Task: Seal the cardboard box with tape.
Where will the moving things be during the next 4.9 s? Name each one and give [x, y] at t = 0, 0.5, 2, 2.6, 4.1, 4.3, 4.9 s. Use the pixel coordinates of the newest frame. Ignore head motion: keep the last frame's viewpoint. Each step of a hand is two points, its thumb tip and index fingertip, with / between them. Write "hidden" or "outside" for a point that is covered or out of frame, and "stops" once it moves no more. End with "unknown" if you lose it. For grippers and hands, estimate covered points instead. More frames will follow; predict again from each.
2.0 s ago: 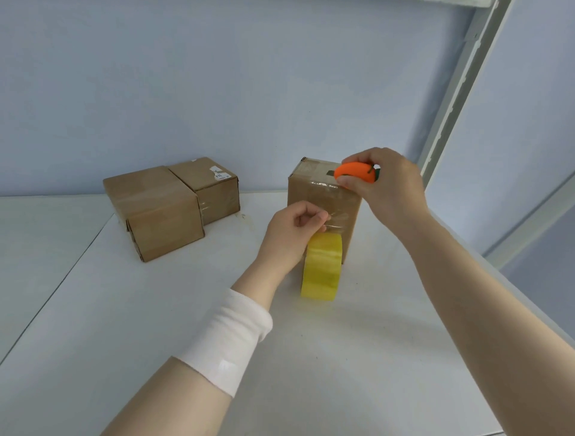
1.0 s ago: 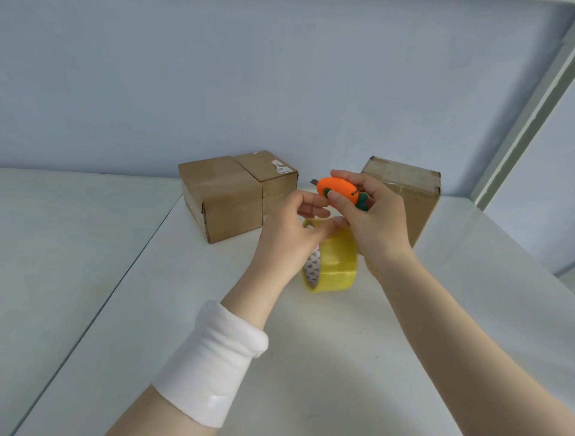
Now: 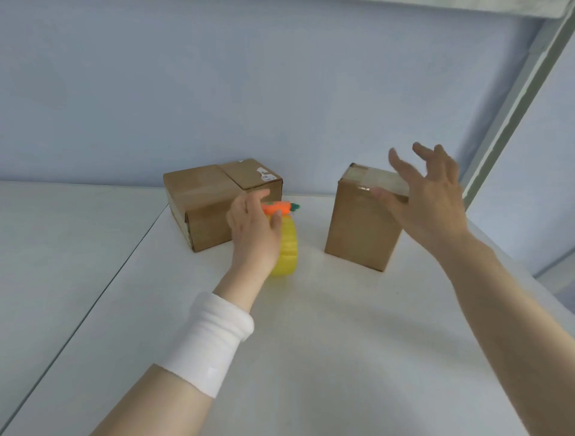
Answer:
taped brown cardboard box: [367, 218] [394, 257] [405, 292] [402, 298] [390, 273] [384, 281] [394, 276]
yellow tape roll: [282, 245] [264, 230] stops
left hand: [274, 209]/[261, 188] [367, 198]/[355, 178] [385, 248]/[377, 223] [400, 253]/[388, 224] [385, 197]/[367, 163] [394, 236]/[382, 209] [360, 262]/[357, 212]
right hand: [373, 186]/[389, 153] [383, 291]/[390, 215] [403, 246]/[394, 228] [405, 253]/[399, 223] [441, 221]/[441, 190] [397, 242]/[390, 211] [449, 278]/[459, 220]

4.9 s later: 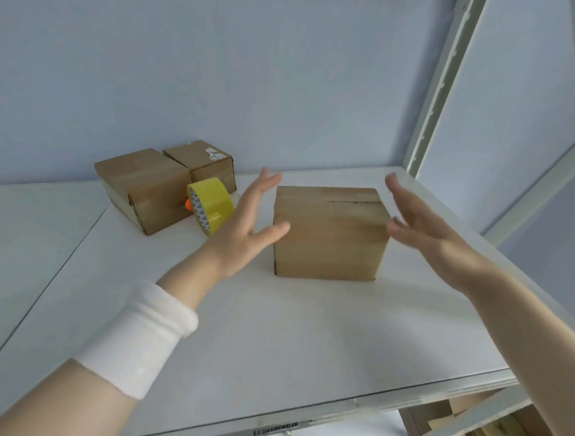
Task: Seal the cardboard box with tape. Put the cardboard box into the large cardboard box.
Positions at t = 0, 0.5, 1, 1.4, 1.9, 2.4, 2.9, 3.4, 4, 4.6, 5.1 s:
taped brown cardboard box: [329, 233] [329, 233] [363, 235] [568, 354] hidden outside outside outside outside stops
left hand: [297, 224]/[290, 176] [258, 203]/[279, 215] [321, 213]/[304, 190] [436, 259]/[462, 259] outside outside outside outside outside outside outside
right hand: [375, 227]/[382, 173] [384, 211]/[359, 226] [422, 222]/[396, 196] outside unknown

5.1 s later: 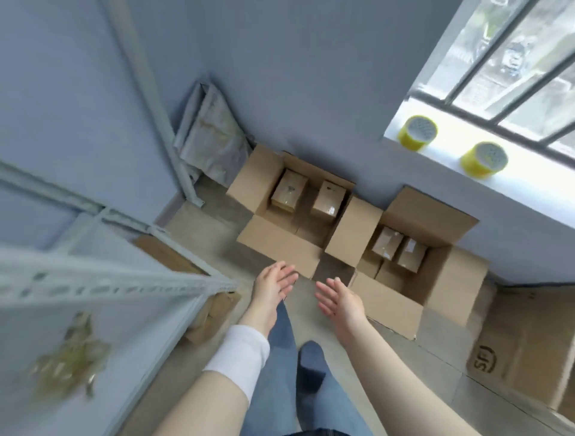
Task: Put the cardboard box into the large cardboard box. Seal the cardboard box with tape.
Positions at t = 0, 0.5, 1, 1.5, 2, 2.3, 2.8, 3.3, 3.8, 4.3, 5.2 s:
left hand: [278, 266]/[285, 264] outside unknown
right hand: [334, 278]/[324, 279] outside unknown

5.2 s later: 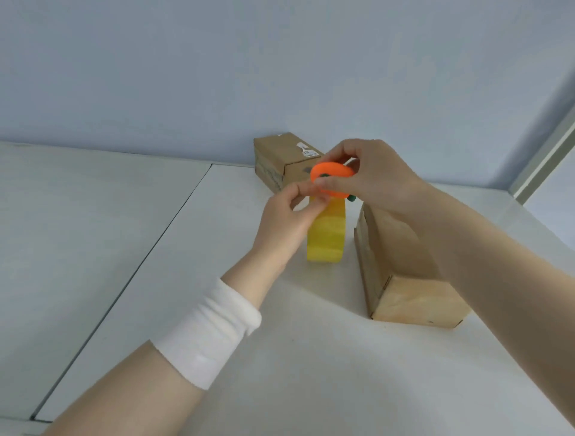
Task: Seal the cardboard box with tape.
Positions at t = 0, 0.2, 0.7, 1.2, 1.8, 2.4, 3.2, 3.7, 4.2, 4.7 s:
yellow tape roll: [326, 229] [342, 200] [441, 186] [477, 206] [444, 202] [504, 204] [465, 192] [462, 191] [457, 191] [483, 212]
orange carrot-shaped cutter: [332, 179] [368, 141] [496, 134] [549, 189] [477, 271] [490, 273] stops
left hand: [327, 196]/[327, 189] [354, 155]/[353, 158] [467, 122]/[455, 134] [488, 146]/[484, 156] [445, 130]/[449, 137] [478, 140]/[476, 145] [404, 195]/[414, 201] [409, 196]/[410, 206] [414, 197]/[414, 204] [411, 199]/[404, 205]
right hand: [311, 181]/[314, 168] [348, 136]/[363, 125] [493, 94]/[485, 101] [548, 166]/[542, 171] [453, 252]/[461, 264] [544, 182]/[493, 188] [466, 171]/[461, 195] [459, 185]/[445, 194] [446, 193]/[436, 200] [479, 188]/[464, 209]

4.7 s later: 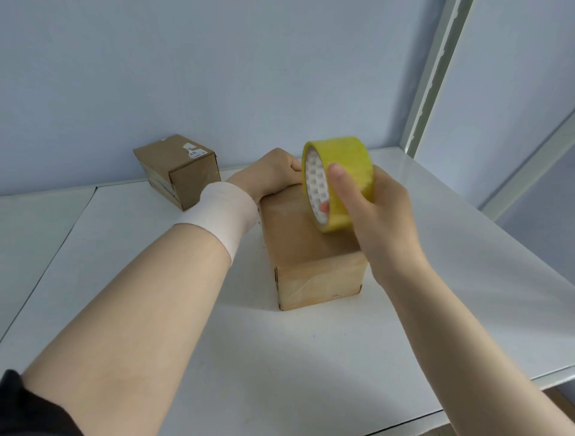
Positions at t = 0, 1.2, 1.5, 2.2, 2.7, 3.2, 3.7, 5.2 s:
brown cardboard box with black mark: [313, 248] [304, 225] [303, 213] [297, 208] [306, 199] stops
yellow tape roll: [337, 183] [349, 273] [344, 259] [343, 268] [346, 267] [339, 261] [339, 262] [315, 268]
orange carrot-shaped cutter: [374, 234] [374, 234] [374, 234] [374, 234] [374, 234] [358, 227] [365, 187] [324, 191]
left hand: [304, 178]/[296, 187] [344, 176]/[334, 153] [348, 186]/[338, 153] [346, 199]/[341, 165] [308, 202]/[300, 222] [318, 223]/[325, 229] [322, 223]/[326, 229] [300, 224]/[306, 230]
right hand: [328, 161]/[324, 184] [343, 235]/[341, 262] [335, 221]/[338, 250] [340, 239]/[331, 256] [334, 238]/[321, 257] [356, 227]/[362, 216] [362, 185]/[356, 171] [312, 191]/[311, 181]

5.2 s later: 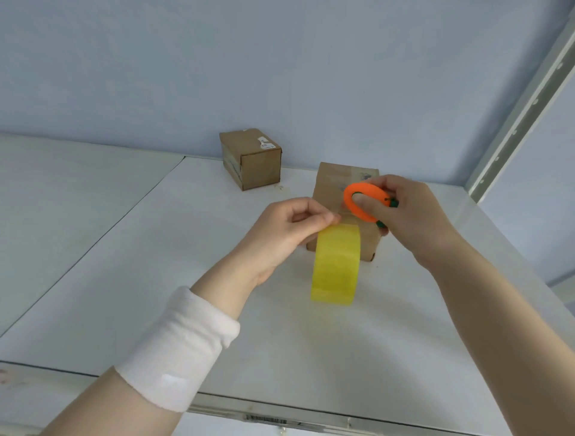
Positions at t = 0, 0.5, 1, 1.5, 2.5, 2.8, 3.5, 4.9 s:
brown cardboard box with black mark: [343, 205] [343, 205] [343, 205] [343, 205] [353, 245] [354, 241] [358, 245] [353, 237]
yellow tape roll: [336, 263] [240, 252] [242, 246] [242, 239] [254, 203] stops
orange carrot-shaped cutter: [367, 202] [274, 200] [270, 194] [273, 205] stops
left hand: [332, 218]/[336, 223] [244, 203]/[244, 210] [250, 215]/[236, 203] [256, 205]/[234, 184] [366, 206]/[362, 182] [360, 200]/[353, 178] [361, 216]/[358, 191] [340, 218]/[316, 197]
right hand: [352, 193]/[354, 186] [247, 181]/[247, 187] [237, 193]/[237, 180] [261, 165]/[265, 162] [372, 204]/[365, 180] [367, 198]/[364, 177] [367, 202]/[357, 184] [377, 207]/[392, 187]

